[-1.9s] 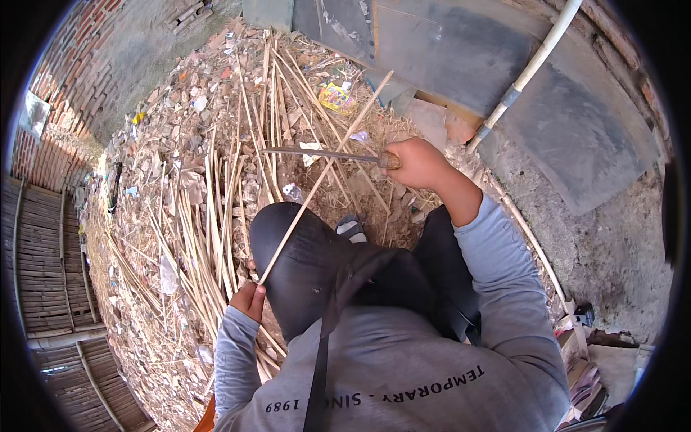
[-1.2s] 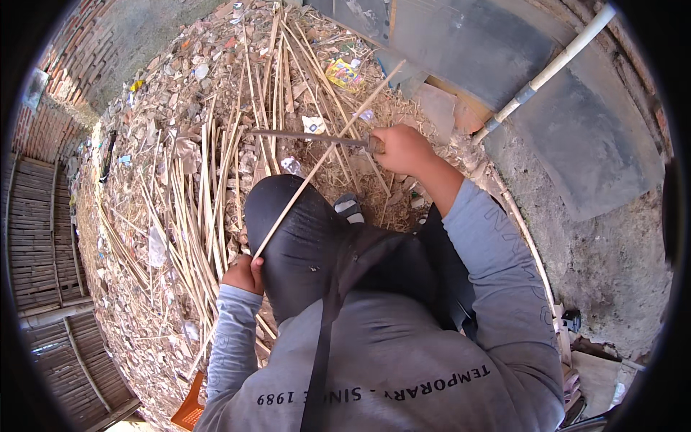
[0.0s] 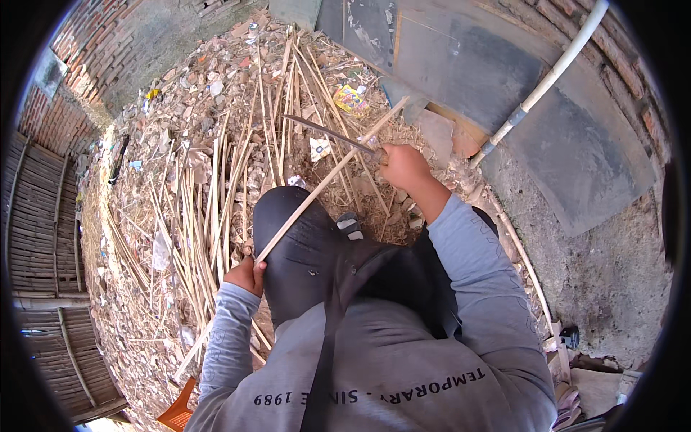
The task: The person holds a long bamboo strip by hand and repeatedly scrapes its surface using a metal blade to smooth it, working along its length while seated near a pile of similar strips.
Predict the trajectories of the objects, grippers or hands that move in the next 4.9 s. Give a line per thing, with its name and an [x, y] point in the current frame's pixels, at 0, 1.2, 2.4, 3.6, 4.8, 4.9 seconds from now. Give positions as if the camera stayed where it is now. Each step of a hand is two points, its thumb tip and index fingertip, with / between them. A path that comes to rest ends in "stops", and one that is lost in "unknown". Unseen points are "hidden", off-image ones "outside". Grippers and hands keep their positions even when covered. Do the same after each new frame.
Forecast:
long metal knife: [336, 135] [335, 139] [300, 178] [304, 172] [324, 144] [355, 117]
right hand: [382, 169]/[383, 158] [374, 168]/[381, 156] [361, 184]/[364, 172] [367, 182]/[365, 171] [377, 167]/[377, 160] [387, 159]/[389, 150]

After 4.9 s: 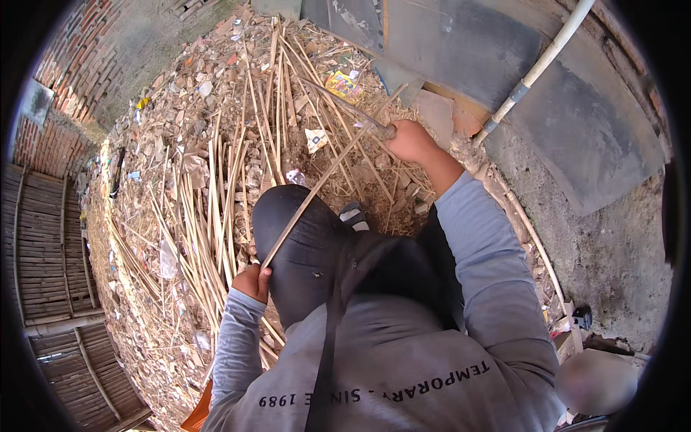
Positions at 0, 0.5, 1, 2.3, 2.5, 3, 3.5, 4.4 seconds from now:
long metal knife: [348, 106] [338, 110] [372, 75] [312, 138] [334, 130] [319, 142] [308, 163] [329, 137]
long thin bamboo strip: [304, 204] [301, 203] [305, 212] [301, 211] [304, 212] stops
right hand: [386, 147]/[387, 137] [381, 150]/[383, 139] [383, 133]/[389, 128] [371, 163]/[378, 150] [381, 161]/[381, 150] [375, 171]/[371, 157] [374, 177]/[374, 168] [380, 168]/[379, 157]

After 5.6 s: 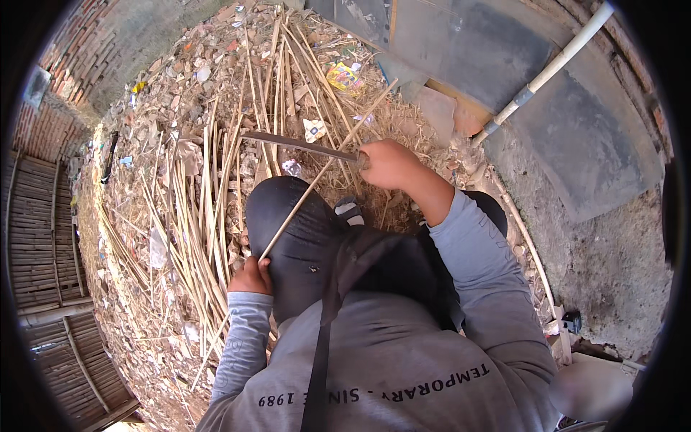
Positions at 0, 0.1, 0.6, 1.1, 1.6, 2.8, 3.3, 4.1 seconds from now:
long metal knife: [306, 146] [304, 159] [349, 115] [336, 117] [303, 159] [306, 150] [375, 72] [321, 151]
long thin bamboo strip: [299, 202] [301, 205] [300, 200] [296, 204] [298, 209] [296, 208] [298, 202] [288, 212]
right hand: [368, 174]/[368, 165] [370, 173]/[370, 162] [387, 152]/[386, 142] [383, 156]/[380, 150] [371, 171]/[371, 162] [374, 161]/[375, 154] [397, 123]/[405, 113] [377, 172]/[380, 153]

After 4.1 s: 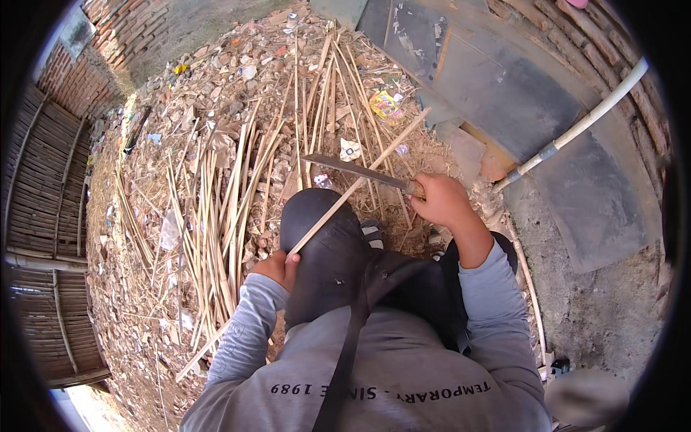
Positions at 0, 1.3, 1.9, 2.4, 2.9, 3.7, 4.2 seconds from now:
long metal knife: [364, 172] [397, 129] [346, 182] [361, 172] [401, 132] [400, 134] [384, 143]
right hand: [412, 201]/[417, 184] [422, 181]/[429, 170] [406, 200]/[408, 187] [417, 196]/[421, 180] [425, 182]/[430, 169] [426, 179]/[428, 167] [418, 183]/[422, 170]

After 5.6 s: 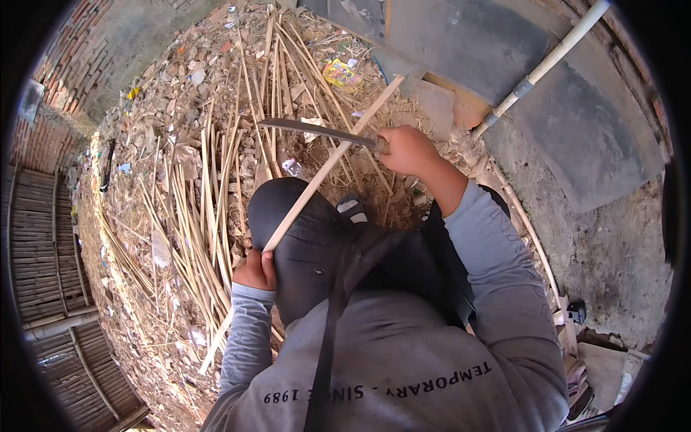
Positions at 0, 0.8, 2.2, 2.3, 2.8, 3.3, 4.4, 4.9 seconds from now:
long metal knife: [324, 131] [348, 111] [338, 105] [305, 141] [307, 139] [309, 145] [327, 120] [320, 133]
long thin bamboo strip: [301, 201] [300, 202] [294, 202] [294, 199] [294, 197] [292, 199] [290, 211] [290, 218]
left hand: [267, 250]/[260, 261] [269, 249]/[259, 259] [266, 248]/[256, 260] [266, 249]/[258, 261] [265, 247]/[259, 260] [263, 244]/[258, 257] [256, 269]/[254, 283] [261, 270]/[255, 285]
right hand: [381, 157]/[384, 146] [392, 147]/[388, 135] [384, 148]/[384, 136] [376, 160]/[375, 146] [374, 158]/[368, 146] [368, 166]/[366, 160] [378, 157]/[375, 148] [378, 159]/[376, 150]

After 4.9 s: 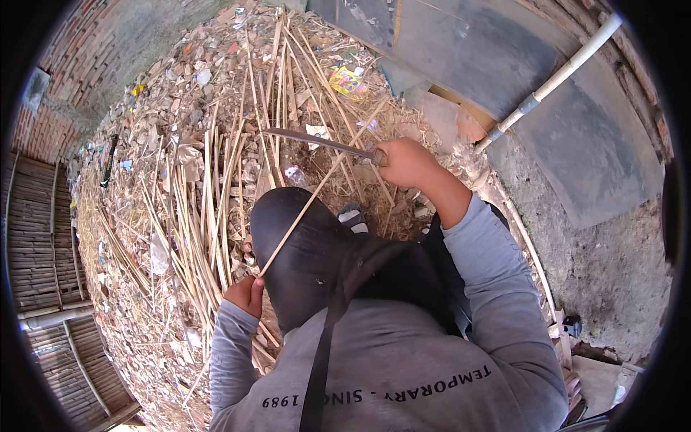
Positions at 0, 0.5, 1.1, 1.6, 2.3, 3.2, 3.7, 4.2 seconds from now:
long metal knife: [326, 143] [302, 180] [329, 137] [306, 158] [343, 120] [312, 154] [346, 126] [342, 116]
right hand: [383, 171]/[382, 162] [370, 188]/[368, 175] [381, 169]/[381, 159] [374, 177]/[372, 167] [386, 158]/[387, 148] [382, 165]/[380, 151] [394, 160]/[390, 150] [393, 155]/[392, 143]

